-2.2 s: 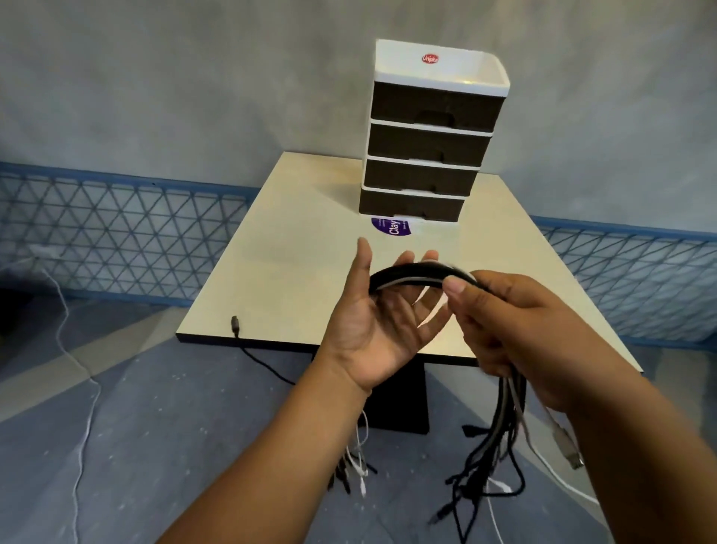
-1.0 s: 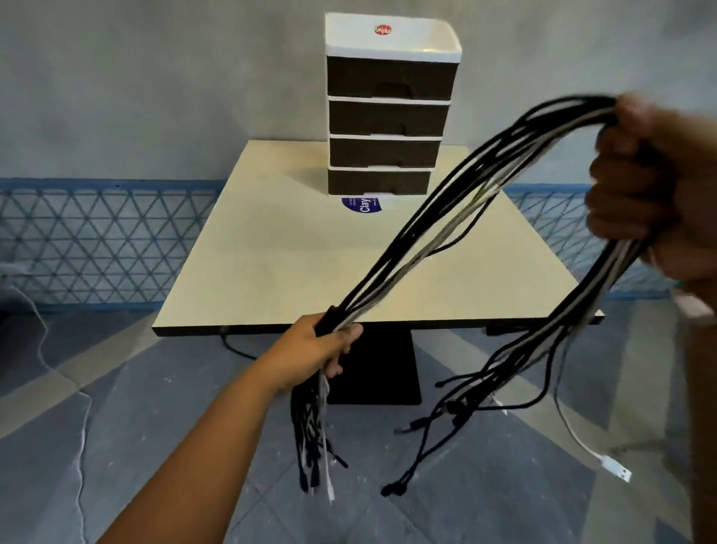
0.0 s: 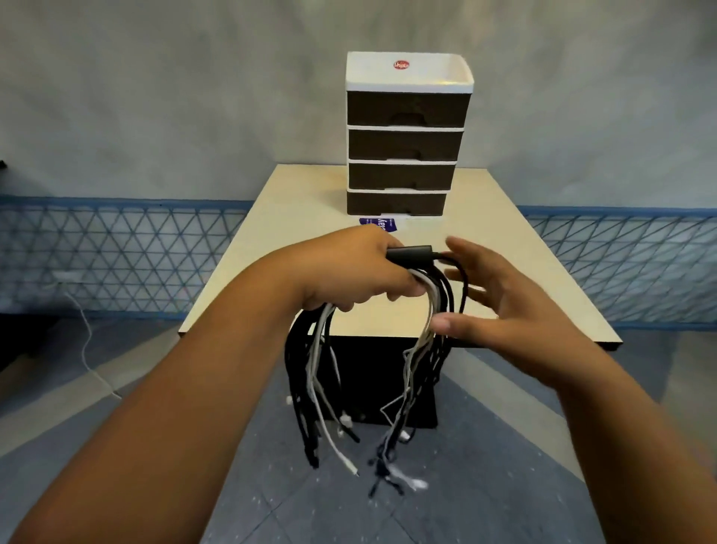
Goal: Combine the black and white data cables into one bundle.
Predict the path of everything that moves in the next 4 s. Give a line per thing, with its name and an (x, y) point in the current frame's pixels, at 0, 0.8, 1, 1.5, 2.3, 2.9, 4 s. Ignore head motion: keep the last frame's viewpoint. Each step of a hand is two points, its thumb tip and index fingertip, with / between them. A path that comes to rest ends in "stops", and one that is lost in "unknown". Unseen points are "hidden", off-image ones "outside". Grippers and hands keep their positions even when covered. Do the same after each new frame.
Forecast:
bundle of black and white cables: (426, 283) (424, 166) (451, 184) (423, 254) (343, 195) (313, 267) (385, 329)
left hand: (422, 286)/(400, 292) (365, 311)/(345, 330) (365, 317)/(348, 344) (364, 196)/(349, 224) (288, 99)/(283, 123) (246, 130)/(259, 160) (395, 372)/(391, 358)
right hand: (433, 322)/(439, 241) (508, 140)/(549, 168) (537, 162)/(556, 189) (427, 356)/(438, 365) (361, 347)/(375, 361) (369, 392)/(387, 409) (382, 331)/(405, 323)

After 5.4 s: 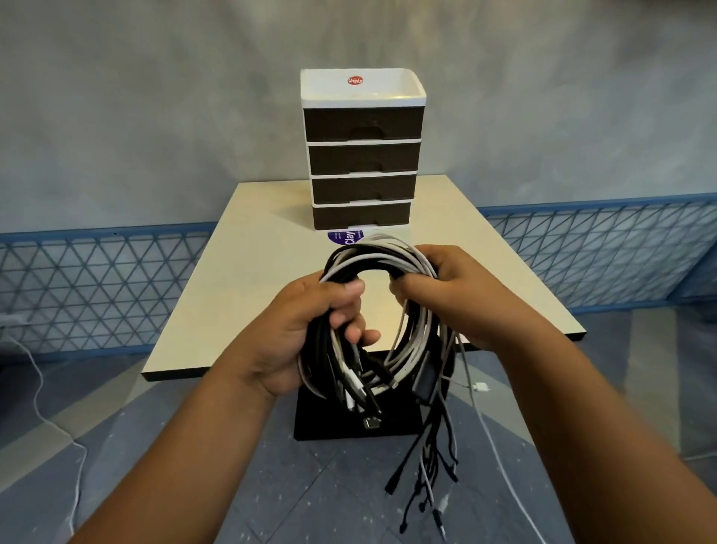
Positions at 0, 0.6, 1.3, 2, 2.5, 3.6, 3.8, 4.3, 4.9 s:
bundle of black and white cables: (381, 325) (327, 287) (291, 276) (363, 388) (376, 375) (387, 339) (358, 310) (332, 299) (325, 293)
left hand: (365, 292)/(344, 313) (300, 233)/(272, 247) (270, 244)/(261, 242) (378, 293)/(394, 343) (378, 365)/(391, 349) (370, 309)/(359, 317) (338, 283)/(326, 288) (312, 273)/(322, 265) (307, 271)/(312, 258)
right hand: (388, 283)/(384, 284) (358, 370)/(358, 358) (358, 410)/(362, 401) (355, 378)/(361, 332) (399, 332)/(390, 302) (419, 281)/(404, 274) (438, 343)/(419, 317) (440, 296)/(422, 290) (438, 326)/(412, 316)

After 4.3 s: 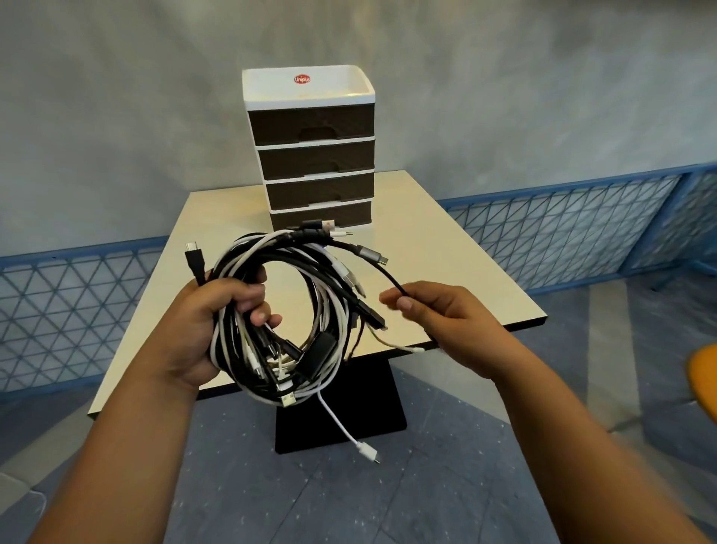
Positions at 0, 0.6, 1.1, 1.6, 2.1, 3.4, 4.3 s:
bundle of black and white cables: (286, 316) (276, 312) (282, 312) (311, 330) (310, 340) (328, 335) (319, 331)
left hand: (260, 291)/(271, 282) (253, 291)/(258, 275) (258, 289)/(266, 273) (286, 300)/(287, 296) (292, 309)/(294, 303) (314, 319)/(316, 318) (295, 308)/(300, 305)
right hand: (400, 300)/(381, 296) (398, 334)/(371, 326) (404, 317)/(395, 325) (379, 335)/(369, 333) (400, 302)/(397, 303) (404, 287)/(395, 291) (347, 323)/(361, 346)

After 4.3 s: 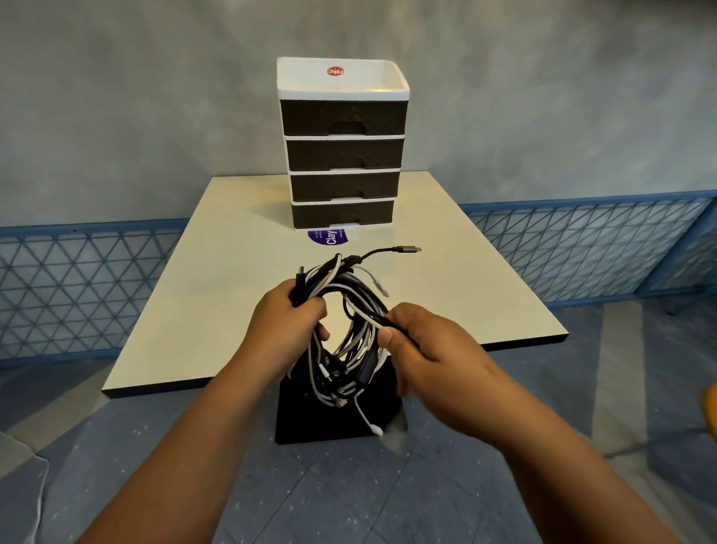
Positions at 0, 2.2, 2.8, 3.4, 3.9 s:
bundle of black and white cables: (344, 331) (402, 350) (387, 302) (387, 305) (380, 310)
left hand: (319, 304)/(324, 302) (378, 310)/(386, 311) (378, 299)/(382, 278) (378, 299)/(376, 292) (361, 302)/(366, 295)
right hand: (377, 326)/(390, 351) (426, 322)/(414, 319) (381, 305)/(373, 310) (371, 312)/(367, 307) (389, 320)/(389, 327)

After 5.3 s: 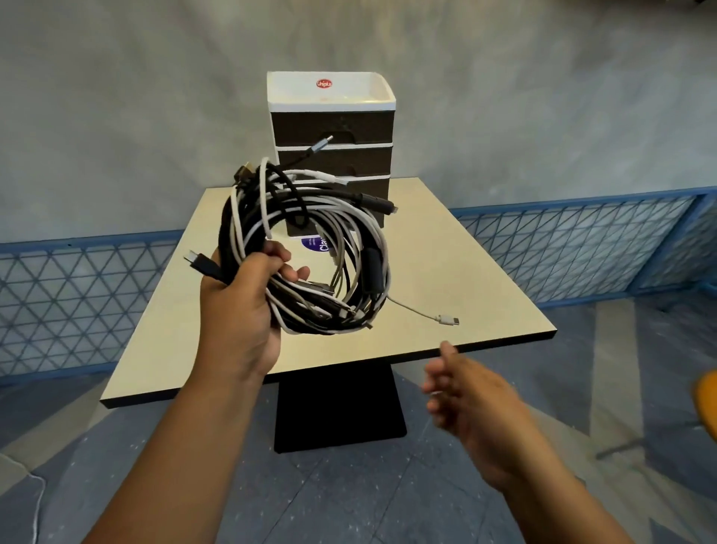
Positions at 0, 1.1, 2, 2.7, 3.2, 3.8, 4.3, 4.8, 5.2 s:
bundle of black and white cables: (308, 252) (325, 273) (333, 280) (337, 281) (331, 274) (339, 263) (344, 274) (340, 281) (335, 320)
left hand: (281, 260)/(285, 258) (294, 274)/(298, 271) (309, 279)/(305, 271) (315, 283)/(312, 278) (314, 279)/(308, 269) (327, 265)/(334, 266) (333, 275)/(340, 279) (324, 279)/(326, 281) (314, 312)/(317, 311)
right hand: (445, 348)/(427, 369) (409, 345)/(405, 338) (391, 327)/(396, 299) (387, 341)/(392, 328) (388, 327)/(390, 318) (383, 331)/(383, 320) (376, 347)/(384, 345) (366, 364)/(377, 350) (376, 251)/(381, 217)

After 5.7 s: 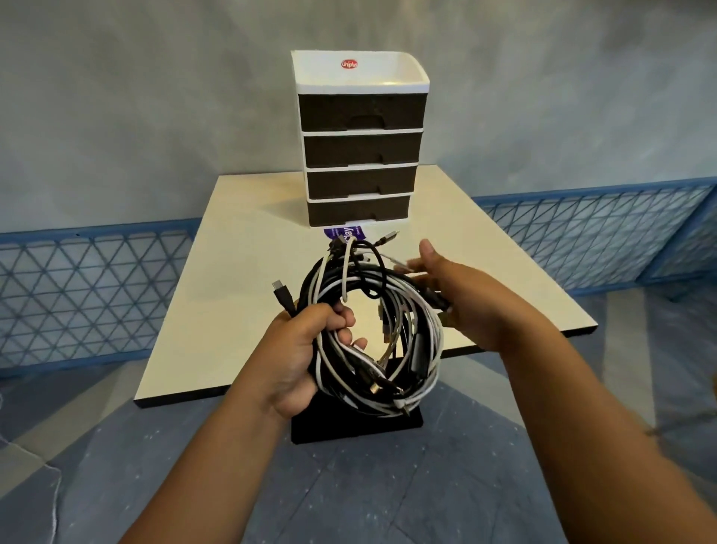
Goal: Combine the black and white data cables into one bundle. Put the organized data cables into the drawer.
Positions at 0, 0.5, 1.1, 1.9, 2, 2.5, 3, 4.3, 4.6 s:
bundle of black and white cables: (370, 331) (378, 314) (389, 309) (393, 306) (391, 309) (388, 312) (383, 303) stops
brown plastic drawer: (358, 210) (358, 210) (358, 210) (358, 210) (358, 210) (358, 210) (358, 210) (372, 195) (380, 203)
left hand: (349, 320)/(351, 316) (360, 298)/(362, 290) (383, 280)/(393, 278) (382, 273)/(384, 273) (379, 273)/(383, 277) (378, 272)/(364, 271) (350, 238)/(347, 255) (365, 105)/(356, 80) (365, 104)/(357, 79)
right hand: (419, 241)/(395, 269) (398, 262)/(388, 280) (408, 258)/(403, 272) (391, 251)/(384, 245) (391, 254)/(383, 248) (392, 260)/(391, 248) (405, 232)/(400, 227) (368, 191)/(364, 190) (377, 203)/(373, 201)

